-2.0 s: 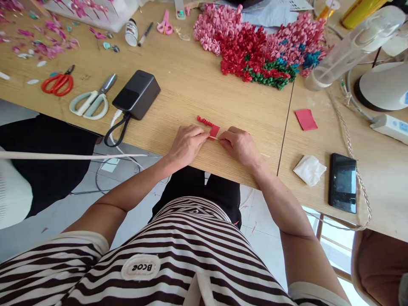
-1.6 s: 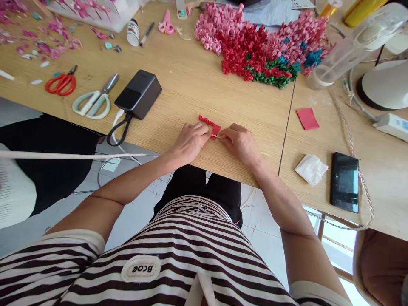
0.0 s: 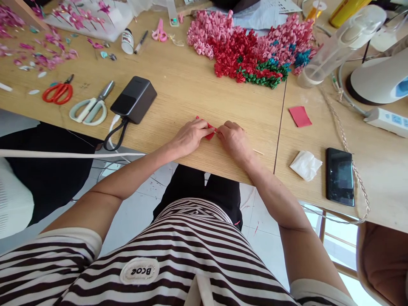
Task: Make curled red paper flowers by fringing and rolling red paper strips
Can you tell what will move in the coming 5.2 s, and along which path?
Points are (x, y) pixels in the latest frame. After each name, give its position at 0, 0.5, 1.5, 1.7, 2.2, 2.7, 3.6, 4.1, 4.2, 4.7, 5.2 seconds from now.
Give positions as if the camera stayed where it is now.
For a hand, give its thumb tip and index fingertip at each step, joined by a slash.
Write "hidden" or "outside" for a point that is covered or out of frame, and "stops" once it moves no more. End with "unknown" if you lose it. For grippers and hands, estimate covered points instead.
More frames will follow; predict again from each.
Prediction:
left hand: (207, 130)/(212, 137) (200, 127)/(210, 125) (206, 130)/(211, 133) (204, 124)/(213, 123) (205, 125)/(211, 127) (211, 126)/(213, 130) (207, 125)/(212, 126) (211, 127)/(214, 128) (211, 126)/(213, 128) (208, 128)/(213, 127) (207, 127)/(210, 129)
right hand: (219, 131)/(217, 134) (220, 131)/(217, 136) (221, 129)/(219, 133) (222, 130)/(219, 133) (224, 130)/(222, 134) (228, 131)/(225, 133) (224, 129)/(222, 133) (223, 128)/(221, 132) (226, 128)/(223, 131) (226, 129)/(223, 133) (224, 130)/(221, 133)

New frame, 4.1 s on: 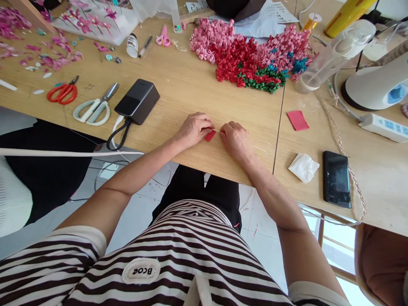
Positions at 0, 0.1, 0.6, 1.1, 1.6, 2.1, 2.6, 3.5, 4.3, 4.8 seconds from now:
thin wooden skewer: (219, 131) (222, 131) (221, 132) (220, 133) (218, 136) (211, 143) (212, 144) (211, 143) (212, 141) (212, 138)
left hand: (213, 129)/(215, 130) (212, 129)/(214, 130) (209, 130)/(214, 129) (208, 129)/(211, 131) (201, 133)/(203, 135) (200, 145)/(204, 144) (200, 145)/(204, 143) (201, 144)/(204, 142) (206, 138)/(209, 139) (206, 140)/(209, 140)
right hand: (224, 130)/(221, 134) (227, 130)/(224, 133) (226, 132)/(223, 135) (225, 133)/(222, 135) (223, 136)/(219, 138) (214, 141)/(212, 143) (213, 142)/(212, 146) (213, 142)/(212, 146) (213, 140)/(212, 143) (214, 139)/(212, 141)

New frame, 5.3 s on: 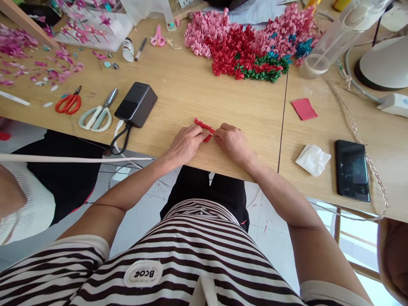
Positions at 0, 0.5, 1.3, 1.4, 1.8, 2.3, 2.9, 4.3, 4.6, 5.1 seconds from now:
thin wooden skewer: (213, 135) (216, 134) (218, 136) (218, 135) (217, 133) (217, 134) (218, 132) (220, 131) (221, 129) (219, 132)
left hand: (204, 137)/(210, 135) (206, 135)/(212, 133) (204, 135)/(212, 131) (204, 134)/(212, 131) (203, 129)/(212, 124) (204, 127)/(211, 127) (204, 128)/(210, 129) (204, 129)/(212, 127) (204, 131)/(212, 126) (201, 125)/(206, 122)
right hand: (216, 134)/(216, 139) (221, 129)/(217, 132) (222, 126)/(219, 130) (222, 126)/(219, 129) (221, 135)/(222, 136) (222, 134)/(222, 136) (223, 132)/(221, 135) (225, 131)/(224, 134) (227, 129)/(226, 132) (224, 131)/(222, 134)

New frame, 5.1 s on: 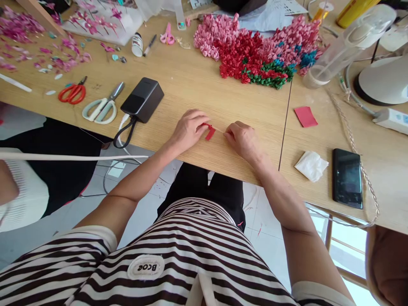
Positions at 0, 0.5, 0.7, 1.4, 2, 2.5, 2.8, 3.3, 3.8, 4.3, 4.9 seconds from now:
thin wooden skewer: (223, 133) (213, 141) (214, 141) (213, 140) (214, 137) (216, 135) (216, 135) (218, 133) stops
left hand: (206, 125)/(211, 122) (203, 141)/(207, 141) (204, 141)/(207, 142) (204, 138)/(208, 139) (204, 134)/(211, 131) (207, 133)/(214, 132) (205, 135)/(213, 133) (205, 133)/(214, 131) (204, 134)/(214, 129) (204, 127)/(215, 123) (211, 128)/(213, 130)
right hand: (228, 132)/(226, 135) (217, 140)/(216, 143) (217, 140)/(216, 145) (218, 140)/(216, 145) (217, 137)/(216, 141) (220, 134)/(217, 138) (220, 134)/(218, 138) (223, 130)/(220, 133) (224, 130)/(220, 133) (224, 134)/(223, 136) (225, 133)/(224, 135)

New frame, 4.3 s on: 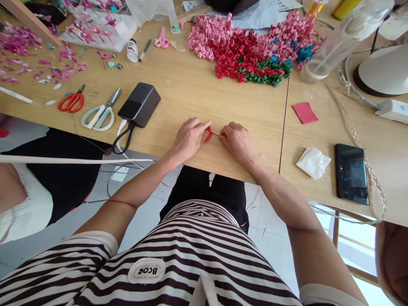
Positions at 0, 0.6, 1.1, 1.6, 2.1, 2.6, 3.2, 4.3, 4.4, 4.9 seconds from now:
left hand: (202, 129)/(212, 124) (209, 129)/(211, 131) (204, 131)/(208, 131) (205, 147)/(210, 145) (204, 147)/(210, 142) (205, 143)/(210, 141) (205, 139)/(211, 135) (210, 135)/(214, 135) (209, 136)/(215, 134) (206, 136)/(212, 133)
right hand: (222, 135)/(222, 136) (223, 134)/(222, 136) (226, 134)/(221, 136) (222, 139)/(217, 142) (221, 139)/(217, 144) (221, 139)/(218, 144) (218, 136)/(216, 141) (221, 130)/(218, 134) (222, 131)/(219, 134) (221, 134)/(219, 138)

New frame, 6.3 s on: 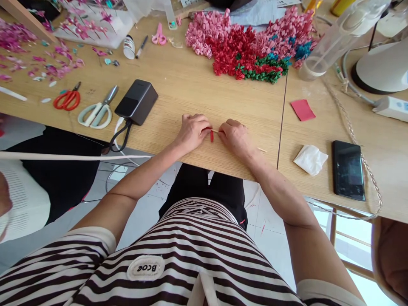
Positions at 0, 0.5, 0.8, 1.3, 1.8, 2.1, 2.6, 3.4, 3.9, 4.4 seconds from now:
red paper piece with curled fringe: (211, 133) (211, 134) (206, 135) (201, 126) (202, 127) (201, 127) (201, 127) (202, 126) (205, 123) (206, 120)
thin wooden skewer: (217, 132) (221, 130) (217, 136) (210, 139) (210, 141) (209, 141) (209, 140) (210, 136) (213, 134) (218, 131)
left hand: (211, 128)/(211, 131) (210, 129)/(214, 129) (207, 127)/(214, 124) (200, 144)/(204, 144) (200, 144)/(205, 142) (202, 141)/(206, 141) (202, 142)/(206, 142) (204, 136)/(209, 136) (205, 137)/(210, 136) (210, 131)/(217, 131)
right hand: (221, 130)/(220, 133) (227, 130)/(224, 132) (224, 133)/(220, 137) (215, 138)/(211, 142) (214, 139)/(212, 144) (214, 139)/(212, 144) (214, 138)/(211, 141) (214, 136)/(212, 138) (216, 134)/(215, 138) (221, 128)/(220, 131)

